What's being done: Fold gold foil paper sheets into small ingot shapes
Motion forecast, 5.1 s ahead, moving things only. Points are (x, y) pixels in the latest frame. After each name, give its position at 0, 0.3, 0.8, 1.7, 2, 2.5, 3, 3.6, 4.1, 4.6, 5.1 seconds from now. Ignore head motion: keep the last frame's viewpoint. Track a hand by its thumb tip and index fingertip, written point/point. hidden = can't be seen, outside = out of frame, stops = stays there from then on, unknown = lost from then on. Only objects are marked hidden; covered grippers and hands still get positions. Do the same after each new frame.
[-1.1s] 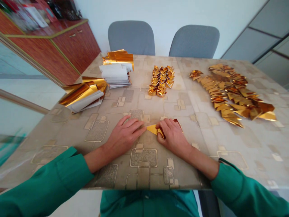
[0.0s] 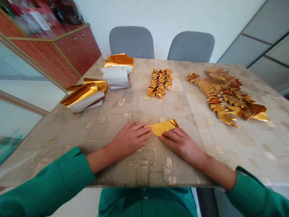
left hand: (147, 141)/(153, 134) (149, 139)/(152, 134) (153, 132)/(154, 127) (154, 136)/(153, 137) (150, 140)/(147, 140) (149, 137)/(145, 139) (151, 136)/(152, 135) (153, 141)/(155, 136) (146, 144)/(151, 139) (142, 144)/(150, 140) (158, 132)/(152, 131)
right hand: (166, 143)/(160, 138) (173, 137)/(168, 135) (173, 139)/(168, 134) (161, 147)/(159, 136) (160, 136)/(160, 137) (157, 130)/(160, 132) (156, 129)/(160, 130) (162, 139)/(157, 136) (162, 140)/(158, 136) (167, 138)/(162, 135) (166, 135)/(168, 137)

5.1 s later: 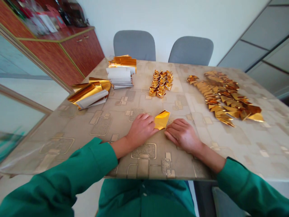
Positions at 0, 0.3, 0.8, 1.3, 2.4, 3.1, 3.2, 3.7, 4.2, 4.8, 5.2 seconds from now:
folded gold foil paper sheet: (161, 121) (162, 121) (160, 126) (162, 128) (161, 124) stops
left hand: (158, 129)/(153, 129) (156, 129)/(153, 127) (157, 128)/(158, 117) (158, 131)/(155, 132) (156, 138)/(159, 129) (156, 138)/(160, 131) (156, 139)/(159, 132) (156, 138)/(160, 130) (155, 142)/(161, 130) (150, 145)/(159, 131) (149, 147)/(158, 132)
right hand: (166, 131)/(168, 134) (164, 107)/(162, 109) (165, 120)/(165, 121) (167, 131)/(168, 134) (161, 124)/(164, 124) (161, 123)/(164, 121) (161, 123)/(164, 121) (167, 127)/(164, 124) (165, 127)/(163, 123) (164, 126)/(166, 122) (166, 124)/(166, 122)

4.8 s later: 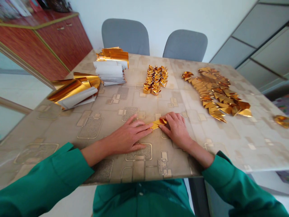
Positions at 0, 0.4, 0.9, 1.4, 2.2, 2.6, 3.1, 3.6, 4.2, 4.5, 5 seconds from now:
folded gold foil paper sheet: (157, 124) (156, 125) (158, 124) (153, 124) (155, 119) (155, 118) (157, 119) (153, 120) (152, 118) (150, 117) (151, 121)
left hand: (146, 145)/(154, 130) (145, 147)/(154, 131) (146, 145)/(153, 132) (150, 126)/(151, 120) (150, 120)/(151, 122) (148, 119)/(148, 122) (152, 120)/(152, 114) (151, 117)/(149, 116) (151, 118)/(148, 115) (150, 117)/(146, 114) (151, 120)/(148, 116)
right hand: (160, 125)/(162, 121) (161, 122)/(162, 120) (167, 121)/(162, 120) (160, 121)/(160, 120) (162, 119)/(161, 119) (170, 108)/(161, 109) (160, 119)/(159, 119) (157, 119)/(159, 121) (157, 119)/(158, 118) (164, 115)/(158, 112) (158, 126)/(154, 126)

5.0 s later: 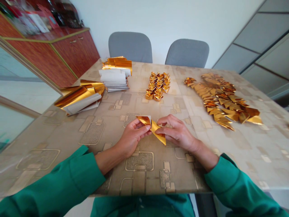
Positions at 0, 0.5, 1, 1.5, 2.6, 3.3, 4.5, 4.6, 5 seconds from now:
right hand: (160, 133)/(155, 134) (156, 132)/(155, 132) (159, 135)/(153, 131) (159, 137)/(157, 135) (156, 125)/(161, 131) (152, 133)/(156, 131) (161, 128)/(155, 126) (159, 131)/(152, 130) (157, 136)/(158, 133)

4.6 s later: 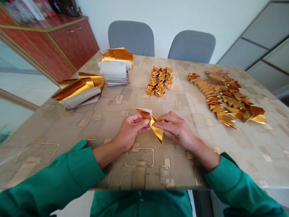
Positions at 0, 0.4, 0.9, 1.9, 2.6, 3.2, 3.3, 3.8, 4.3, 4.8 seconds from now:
left hand: (151, 121)/(150, 118) (153, 123)/(154, 120) (154, 124)/(154, 120) (156, 125)/(155, 122) (154, 123)/(151, 120) (154, 123)/(150, 120) (153, 123)/(150, 119) (153, 122)/(149, 117) (153, 123)/(148, 117) (152, 124)/(140, 127)
right hand: (161, 128)/(153, 127) (158, 133)/(159, 130) (157, 124)/(162, 128) (155, 127)/(162, 126) (157, 125)/(163, 129) (154, 126)/(161, 130) (154, 126)/(161, 130) (157, 124)/(159, 129) (158, 122)/(160, 129) (153, 129)/(160, 133)

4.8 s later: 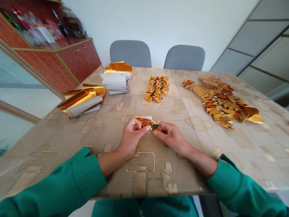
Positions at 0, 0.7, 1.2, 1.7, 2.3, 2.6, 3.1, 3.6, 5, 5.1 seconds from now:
folded gold foil paper sheet: (150, 124) (150, 121) (152, 119) (150, 120) (153, 126) (153, 126) (154, 129) stops
left hand: (152, 127)/(140, 131) (152, 125)/(146, 125) (151, 128)/(155, 125) (147, 120)/(143, 121) (152, 127)/(147, 127) (151, 125)/(148, 125) (152, 130)/(149, 126) (156, 133)/(152, 128) (156, 130)/(154, 130) (155, 130)/(153, 130)
right hand: (152, 132)/(160, 136) (156, 127)/(160, 133) (158, 125)/(164, 132) (158, 126)/(159, 119) (158, 126)/(159, 121) (162, 122)/(159, 122) (160, 135)/(156, 134) (161, 144)/(155, 141) (155, 130)/(159, 133) (154, 131)/(159, 134)

